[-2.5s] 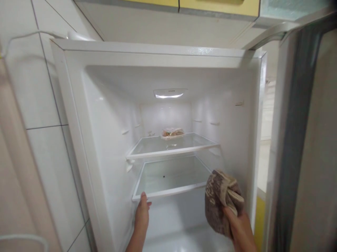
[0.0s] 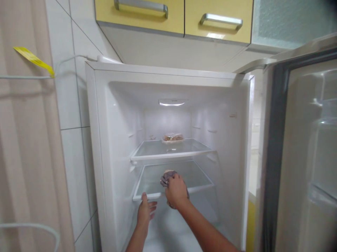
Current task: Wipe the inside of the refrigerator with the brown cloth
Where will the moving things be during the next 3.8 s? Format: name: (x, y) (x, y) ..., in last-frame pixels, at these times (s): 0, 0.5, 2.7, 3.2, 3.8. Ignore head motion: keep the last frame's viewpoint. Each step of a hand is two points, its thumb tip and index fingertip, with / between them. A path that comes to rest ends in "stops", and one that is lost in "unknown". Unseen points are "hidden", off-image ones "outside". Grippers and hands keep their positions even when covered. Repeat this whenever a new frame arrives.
brown patterned cloth: (171, 181) (146, 178) (202, 174) (171, 178) (152, 180)
left hand: (144, 192)/(152, 199) (144, 192)/(151, 201) (142, 192)/(151, 200) (144, 190)/(152, 202) (153, 210)/(155, 207)
right hand: (169, 188)/(169, 182) (144, 182)/(142, 177) (191, 178)/(193, 173) (165, 184)/(163, 180) (152, 178)/(149, 174)

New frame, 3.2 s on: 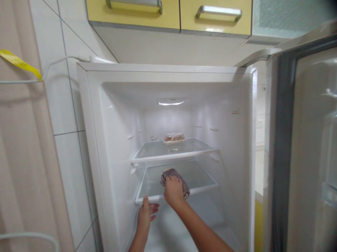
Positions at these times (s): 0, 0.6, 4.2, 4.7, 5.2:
brown patterned cloth: (173, 179) (153, 181) (139, 175) (147, 155) (147, 159)
left hand: (146, 192)/(155, 204) (156, 212)/(157, 209) (144, 181)/(148, 176) (153, 159)/(155, 158) (154, 170)/(155, 173)
right hand: (168, 186)/(165, 181) (153, 180)/(151, 175) (199, 200)/(189, 186) (198, 198)/(191, 190) (198, 200)/(192, 185)

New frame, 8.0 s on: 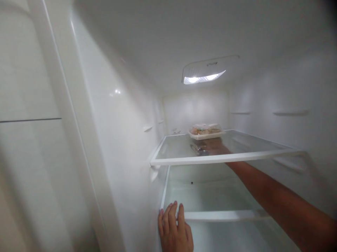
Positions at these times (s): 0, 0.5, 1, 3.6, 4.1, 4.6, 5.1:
brown patterned cloth: (203, 146) (233, 156) (292, 177) hidden hidden (178, 153) (202, 171)
left hand: (182, 221)/(183, 206) (181, 220)/(182, 205) (177, 219)/(181, 204) (171, 175)/(174, 157) (172, 171)/(174, 158) (175, 172)/(172, 158) (181, 175)/(173, 158)

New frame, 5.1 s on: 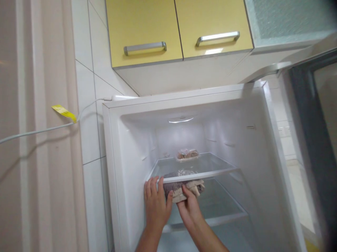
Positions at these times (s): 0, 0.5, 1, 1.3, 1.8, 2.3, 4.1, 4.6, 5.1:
brown patterned cloth: (183, 188) (192, 179) (200, 172) (227, 188) (210, 165) (206, 164) (209, 151) (215, 153) (213, 156)
left hand: (168, 191)/(163, 178) (162, 194)/(163, 180) (161, 193)/(162, 179) (161, 191)/(162, 177) (162, 189)/(163, 177) (162, 191)/(162, 178) (160, 192)/(162, 178) (160, 193)/(162, 178) (171, 191)/(170, 175)

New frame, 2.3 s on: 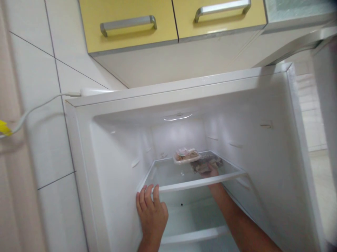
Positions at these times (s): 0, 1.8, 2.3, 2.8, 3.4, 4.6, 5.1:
brown patterned cloth: (206, 165) (209, 150) (217, 153) (214, 157) (211, 164) (158, 167) (160, 157)
left hand: (158, 200)/(157, 186) (155, 202)/(157, 187) (155, 204)/(157, 187) (167, 203)/(166, 183) (224, 180)/(220, 160) (165, 174)/(164, 166) (169, 162)/(166, 156)
right hand: (210, 160)/(204, 159) (200, 149)/(203, 149) (201, 156)/(204, 154) unknown

